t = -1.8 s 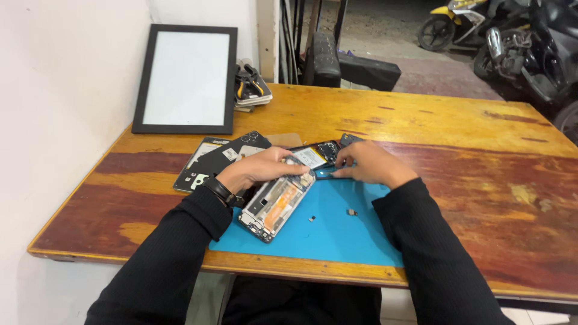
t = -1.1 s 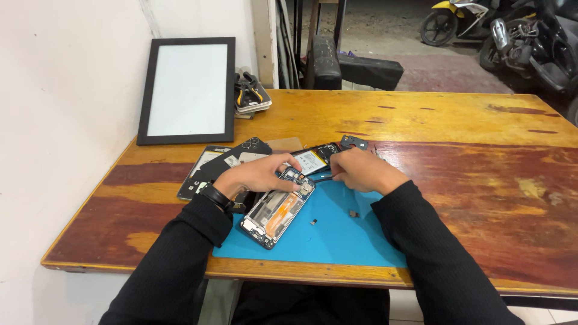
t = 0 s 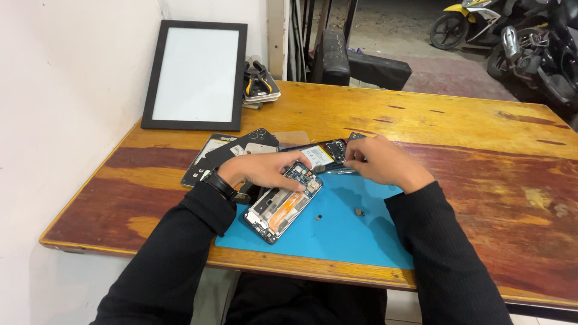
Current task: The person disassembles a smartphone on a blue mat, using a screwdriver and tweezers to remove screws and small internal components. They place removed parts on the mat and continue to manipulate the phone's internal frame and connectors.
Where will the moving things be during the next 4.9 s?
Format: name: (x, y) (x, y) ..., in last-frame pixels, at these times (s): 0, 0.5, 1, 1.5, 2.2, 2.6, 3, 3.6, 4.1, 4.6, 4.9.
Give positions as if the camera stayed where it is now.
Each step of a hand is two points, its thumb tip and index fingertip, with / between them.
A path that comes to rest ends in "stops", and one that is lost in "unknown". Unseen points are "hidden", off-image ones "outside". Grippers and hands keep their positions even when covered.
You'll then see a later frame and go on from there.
opened phone frame with orange flex cable: (284, 203) (282, 204) (283, 203) (282, 203) (307, 173) stops
black cleaning brush: (341, 163) (333, 179) (332, 183) (334, 181) (337, 136) (331, 135) (332, 131) (336, 129) (332, 135) stops
left hand: (305, 191)/(311, 170) (300, 203)/(309, 173) (301, 198)/(309, 171) (300, 177)/(306, 169) (306, 141)/(312, 129) (309, 137)/(315, 133) (307, 133)/(318, 133) (315, 141)/(319, 134) (314, 142)/(317, 135) (312, 136)/(316, 138) (312, 136)/(316, 138)
right hand: (349, 164)/(351, 162) (335, 178)/(340, 185) (334, 184)/(341, 185) (338, 182)/(344, 182) (326, 145)/(334, 152) (324, 141)/(326, 151) (324, 139)/(332, 152) (328, 135)/(333, 150) (326, 143)/(330, 150) (325, 142)/(333, 151) (324, 141)/(335, 152)

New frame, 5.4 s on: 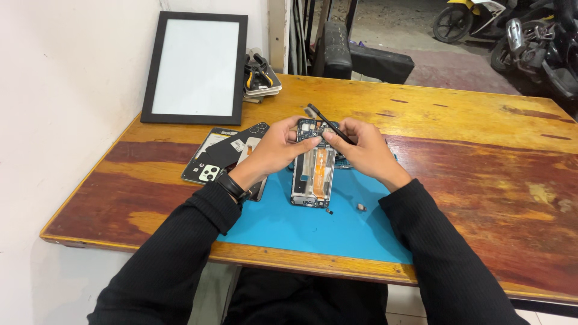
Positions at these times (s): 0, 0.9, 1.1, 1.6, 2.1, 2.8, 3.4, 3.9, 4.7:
opened phone frame with orange flex cable: (314, 163) (317, 163) (317, 160) (318, 160) (317, 162) (309, 154) (305, 153) (307, 152) (310, 151)
black cleaning brush: (335, 128) (338, 127) (335, 125) (334, 132) (339, 129) (349, 123) (349, 132) (349, 122) (342, 132)
left hand: (319, 142)/(319, 129) (319, 136)/(313, 117) (318, 136)/(318, 126) (320, 136)/(319, 125) (319, 137)/(318, 124) (310, 129)/(307, 122) (306, 127)/(302, 121) (310, 130)/(307, 120) (313, 134)/(309, 121)
right hand: (327, 136)/(336, 145) (329, 133)/(342, 148) (328, 131)/(335, 147) (329, 136)/(330, 142) (329, 137)/(333, 147) (349, 122)/(359, 134) (346, 132)/(361, 146) (347, 123)/(357, 132) (340, 133)/(356, 147)

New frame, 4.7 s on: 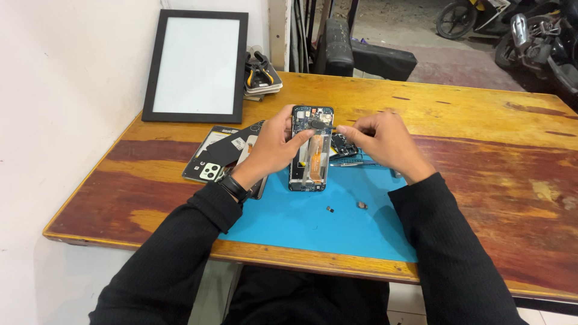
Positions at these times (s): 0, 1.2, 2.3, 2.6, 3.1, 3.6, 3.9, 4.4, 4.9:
black cleaning brush: (343, 130) (327, 134) (323, 131) (323, 132) (328, 124) (333, 123) (336, 127) (339, 131) (347, 135)
right hand: (341, 131)/(358, 145) (327, 137)/(340, 144) (322, 133)/(333, 139) (319, 134)/(331, 140) (328, 124)/(338, 138) (330, 123)/(342, 136) (332, 125)/(347, 137) (337, 131)/(354, 145) (343, 136)/(359, 147)

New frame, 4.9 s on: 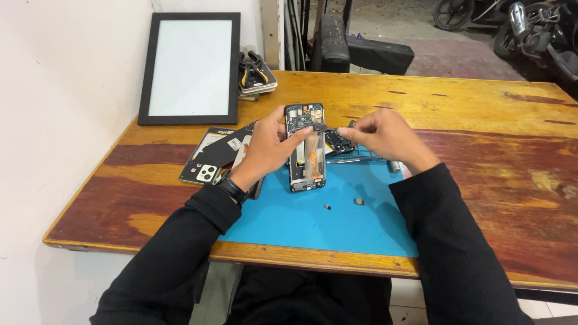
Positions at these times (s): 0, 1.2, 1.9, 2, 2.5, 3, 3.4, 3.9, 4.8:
black cleaning brush: (343, 132) (349, 169) (358, 190) stops
right hand: (340, 132)/(356, 144) (349, 177)/(365, 174) (319, 144)/(334, 143) (316, 144)/(329, 140) (310, 142)/(323, 139) (322, 129)/(336, 142) (322, 130)/(331, 143) stops

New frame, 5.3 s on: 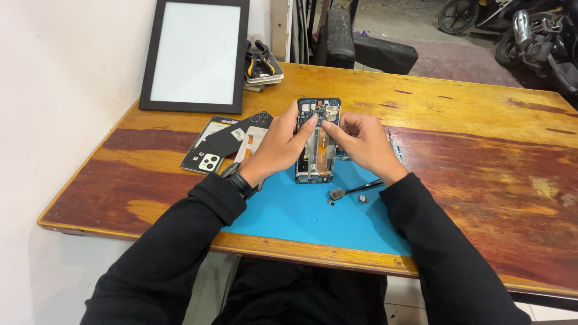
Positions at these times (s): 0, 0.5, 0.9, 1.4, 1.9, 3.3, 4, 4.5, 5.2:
opened phone frame with orange flex cable: (317, 141) (314, 140) (315, 142) (296, 148) (293, 150) (298, 136) (276, 133) (266, 128) (257, 123)
black cleaning brush: (360, 188) (360, 188) (360, 188) (348, 187) (344, 138) (323, 140) (330, 171) stops
slim metal pry tool: hidden hidden hidden (348, 158) (348, 158) (348, 158) (348, 158) (360, 157) (318, 142)
opened black phone with white battery: hidden hidden hidden (325, 141) (325, 141) (325, 141) (325, 141) (325, 141) (315, 137)
left hand: (316, 118)/(310, 120) (314, 118)/(309, 118) (316, 119)/(312, 118) (309, 128)/(310, 120) (309, 146)/(305, 123) (302, 122)/(305, 106) (272, 104)/(279, 94) (258, 89)/(272, 86) (253, 85)/(262, 79)
right hand: (326, 126)/(335, 142) (324, 125)/(340, 142) (324, 126)/(342, 145) (351, 193)/(355, 189) (344, 136)/(345, 141) (322, 144)/(341, 156) (367, 158)/(362, 153) (378, 160)/(368, 152) (316, 145)/(319, 139)

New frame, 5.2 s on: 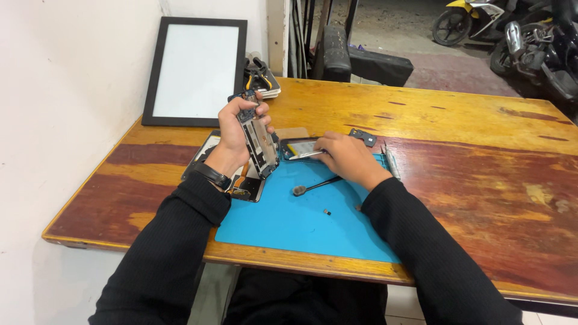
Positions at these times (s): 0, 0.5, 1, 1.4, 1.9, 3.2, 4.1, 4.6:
slim metal pry tool: (313, 153) (328, 145) (294, 168) (292, 181) (293, 178) (300, 175) (290, 183) (298, 166)
left hand: (251, 100)/(260, 94) (257, 103)/(265, 98) (247, 87)/(272, 104) (244, 86)/(269, 104) (242, 87)/(267, 104) (241, 87)/(266, 104) (243, 90)/(267, 104) (239, 82)/(273, 97)
right hand: (313, 156)/(317, 150) (328, 148)/(331, 143) (300, 171)/(298, 166) (295, 184)/(294, 181) (294, 183)/(295, 179) (297, 184)/(295, 176) (300, 191)/(296, 181) (303, 169)/(314, 171)

